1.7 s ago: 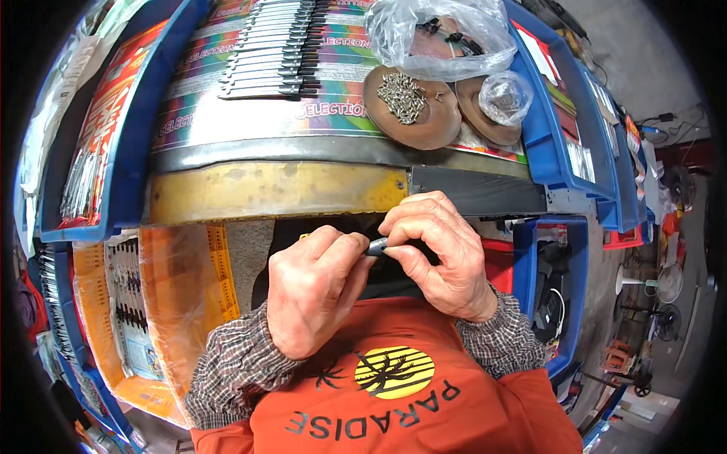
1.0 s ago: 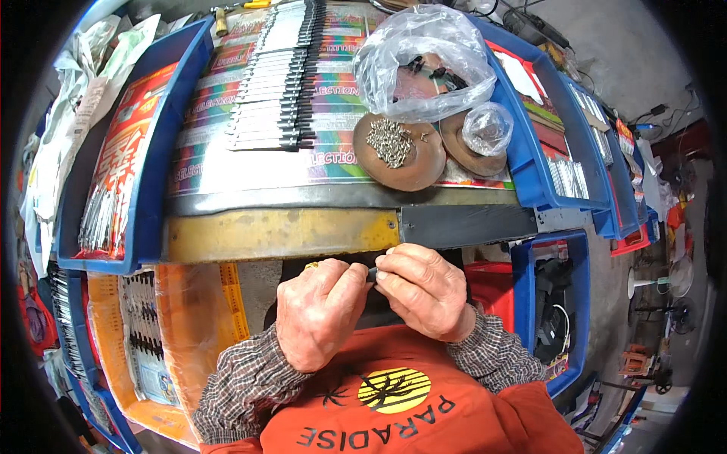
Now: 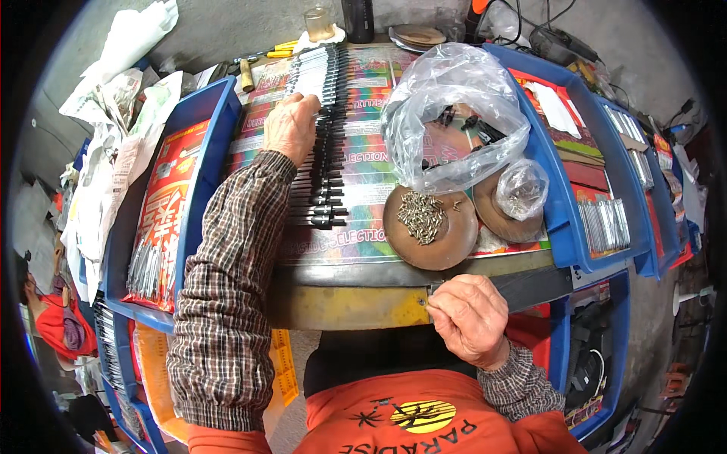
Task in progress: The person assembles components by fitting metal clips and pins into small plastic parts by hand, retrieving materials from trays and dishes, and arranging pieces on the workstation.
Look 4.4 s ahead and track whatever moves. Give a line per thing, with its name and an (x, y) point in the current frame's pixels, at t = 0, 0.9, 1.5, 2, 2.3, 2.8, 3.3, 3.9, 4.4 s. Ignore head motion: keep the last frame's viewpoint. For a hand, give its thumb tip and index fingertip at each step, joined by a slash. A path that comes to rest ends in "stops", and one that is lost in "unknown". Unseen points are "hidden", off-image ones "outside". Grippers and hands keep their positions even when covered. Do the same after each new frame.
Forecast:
left hand: (307, 115)/(314, 108) (309, 117)/(315, 113) (214, 232)/(218, 225) (175, 234)/(164, 233) (171, 235)/(162, 235) (156, 237)/(150, 236) (157, 228)/(157, 233) (147, 211)/(149, 215) (165, 240)/(168, 224)
right hand: (433, 306)/(436, 296) (429, 305)/(431, 296) (445, 292)/(446, 287) (445, 290)/(447, 288) (450, 301)/(452, 300) (561, 272)/(571, 269) (612, 198)/(611, 193) (612, 210)/(615, 204) (621, 196)/(623, 190)

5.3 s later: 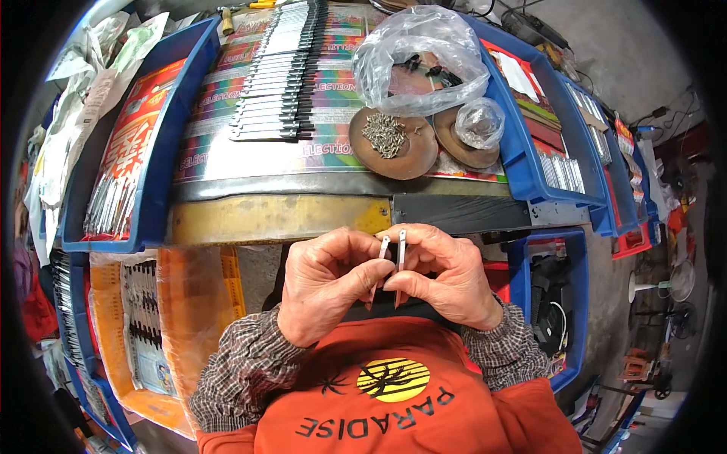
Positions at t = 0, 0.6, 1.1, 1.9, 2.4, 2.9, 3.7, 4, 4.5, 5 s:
flat silver metal leg: (378, 267) (383, 265) (384, 263) (382, 264) (394, 252) (378, 225) (372, 222) (371, 221) (379, 247) (386, 262)
flat silver metal leg: (400, 266) (392, 262) (392, 260) (389, 262) (397, 257) (382, 229) (375, 227) (373, 227) (382, 253) (389, 266)
black plastic head with stem: hidden hidden hidden hidden hidden hidden hidden (418, 63) (419, 225) (417, 246)
left hand: (384, 262)/(386, 256) (385, 265)/(389, 259) (384, 265)/(385, 257) (382, 261)/(387, 259) (397, 266)/(395, 248) (376, 237)/(375, 222) unknown
right hand: (387, 280)/(382, 233) (379, 280)/(376, 234) (378, 281)/(376, 231) (381, 275)/(377, 229) (405, 253)/(402, 239) (391, 222)/(390, 209) (432, 64)/(437, 71) (434, 72)/(431, 62) (420, 233)/(411, 208) (413, 254)/(410, 233)

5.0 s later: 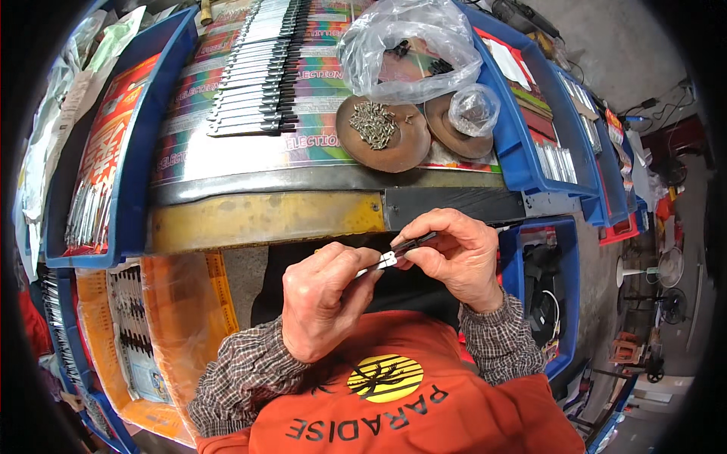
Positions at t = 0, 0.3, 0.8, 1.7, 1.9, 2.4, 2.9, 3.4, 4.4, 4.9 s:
black plastic head with stem: (411, 244) (404, 246) (387, 259) (385, 291) (385, 294) (385, 291) (384, 289) (382, 263) (356, 252) (359, 256)
left hand: (370, 275)/(374, 260) (367, 277)/(370, 262) (365, 279)/(369, 267) (366, 303)/(370, 291) (365, 305)/(370, 293) (365, 302)/(368, 290) (367, 297)/(369, 285) (361, 276)/(365, 260) (338, 265)/(338, 252) (341, 270)/(340, 256)
right hand: (407, 252)/(403, 230) (403, 252)/(399, 232) (393, 254)/(385, 245) (385, 297)/(380, 282) (386, 299)/(381, 285) (383, 296)/(380, 283) (384, 294)/(380, 281) (419, 215)/(421, 196) (386, 184)/(391, 151) (392, 211)/(396, 201)

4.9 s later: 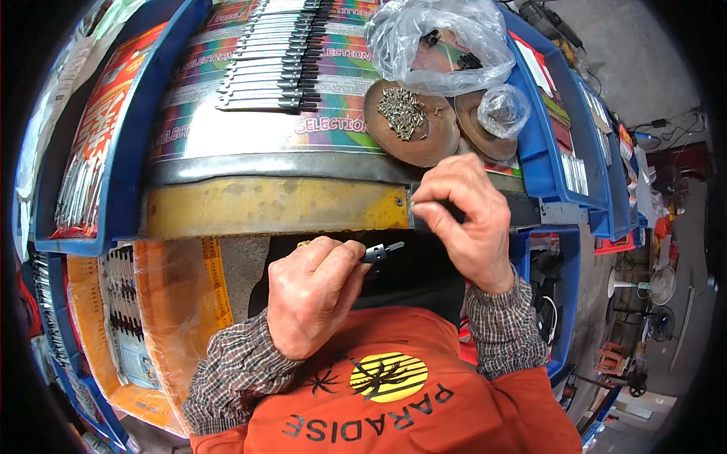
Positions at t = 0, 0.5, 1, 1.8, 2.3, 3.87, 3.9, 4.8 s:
black plastic head with stem: (377, 252) hidden hidden (386, 275) hidden (373, 244) stops
small metal pin: (410, 203) (382, 270) hidden hidden hidden hidden hidden hidden
left hand: (356, 266)/(358, 252) (366, 286)/(372, 270) (381, 286)/(384, 276) (369, 287)/(376, 274) (369, 283)/(375, 266) (345, 259)/(353, 242) (345, 259)/(354, 243) (350, 263)/(355, 250)
right hand: (417, 207)/(423, 198) (389, 277)/(396, 258) (391, 280)/(400, 265) (398, 280)/(400, 264) (399, 288)/(394, 261) (410, 172)/(421, 147) (410, 172)/(420, 149) (429, 170)/(433, 163)

